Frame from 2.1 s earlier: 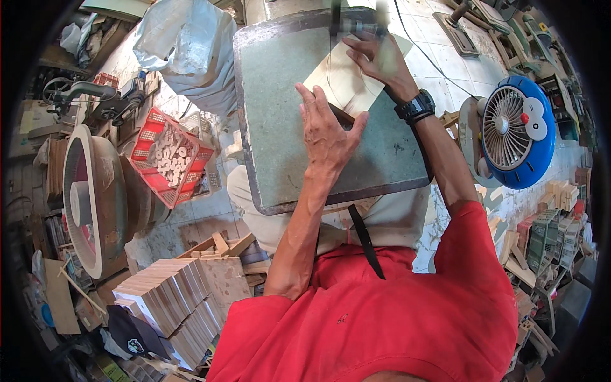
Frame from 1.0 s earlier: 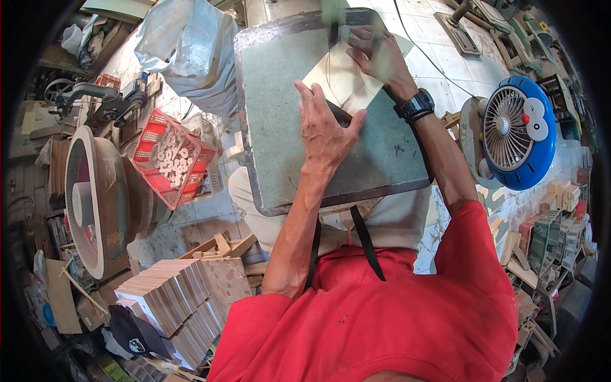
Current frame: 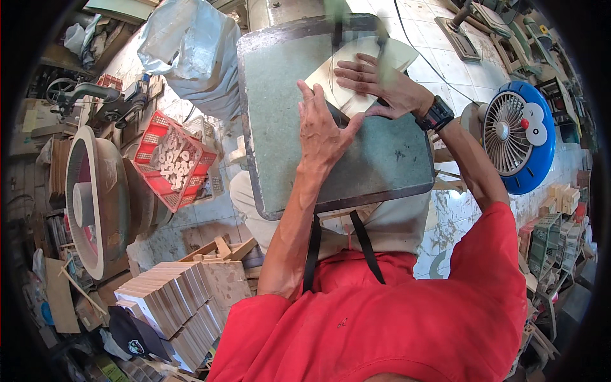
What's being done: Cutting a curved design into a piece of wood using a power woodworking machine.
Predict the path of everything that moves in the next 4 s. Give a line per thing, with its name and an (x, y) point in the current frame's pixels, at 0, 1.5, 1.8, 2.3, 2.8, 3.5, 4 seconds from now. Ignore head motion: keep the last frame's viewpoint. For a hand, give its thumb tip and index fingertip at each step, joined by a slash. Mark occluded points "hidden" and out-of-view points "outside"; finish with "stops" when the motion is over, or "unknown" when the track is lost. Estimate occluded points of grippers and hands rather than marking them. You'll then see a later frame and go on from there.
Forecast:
left hand: (364, 118)/(313, 84) (323, 91)/(316, 79) (322, 89)/(316, 78) (322, 86)/(317, 76) (321, 84)/(316, 73) stops

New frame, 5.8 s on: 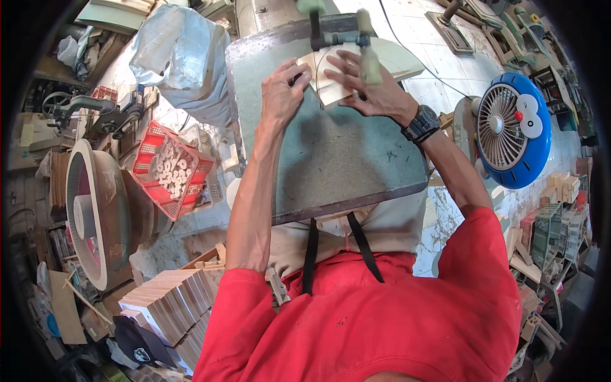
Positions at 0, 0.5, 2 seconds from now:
semicircular wooden block: (361, 69) (366, 80) (346, 178)
small wood offcut: (306, 69) (318, 52) hidden
left hand: (308, 76)/(306, 66) (311, 70)/(302, 68) (291, 183)/(260, 151)
right hand: (341, 104)/(325, 74) (382, 54)/(381, 42) (572, 160)/(572, 146)

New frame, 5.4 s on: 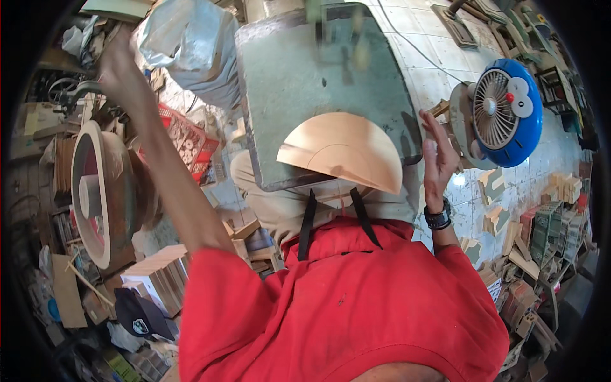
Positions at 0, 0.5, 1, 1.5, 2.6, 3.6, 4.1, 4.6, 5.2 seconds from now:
semicircular wooden block: (342, 150) (336, 145) (340, 141) (402, 144) (210, 166) (320, 122) (312, 116) (302, 118) (302, 118)
left hand: (126, 35)/(131, 28) (311, 166)/(281, 131) (301, 163)/(274, 145) (309, 156)/(300, 153) (176, 205)/(189, 176) (326, 168)/(316, 101) (304, 157)/(295, 95) outside unknown
right hand: (426, 142)/(432, 113) (364, 183)/(394, 121) (369, 173)/(391, 125) (428, 178)/(446, 155) (274, 200)/(252, 180) (348, 124)/(369, 90) (336, 122)/(359, 89) (454, 77)/(452, 64) (447, 125)/(447, 113)

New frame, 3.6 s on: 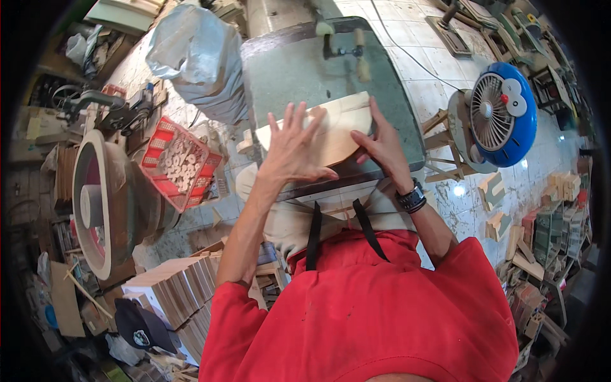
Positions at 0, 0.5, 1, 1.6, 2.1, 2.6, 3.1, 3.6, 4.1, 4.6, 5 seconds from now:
semicircular wooden block: (323, 132) (314, 127) (305, 129) stops
left hand: (329, 178)/(318, 113) (307, 168)/(298, 107) outside unknown
right hand: (349, 134)/(367, 101) (338, 132)/(358, 101) (446, 82)/(444, 70) (443, 129)/(442, 118) (530, 172)/(539, 165) (506, 125)/(524, 120) (511, 134)/(524, 128) (509, 131)/(522, 125) stops

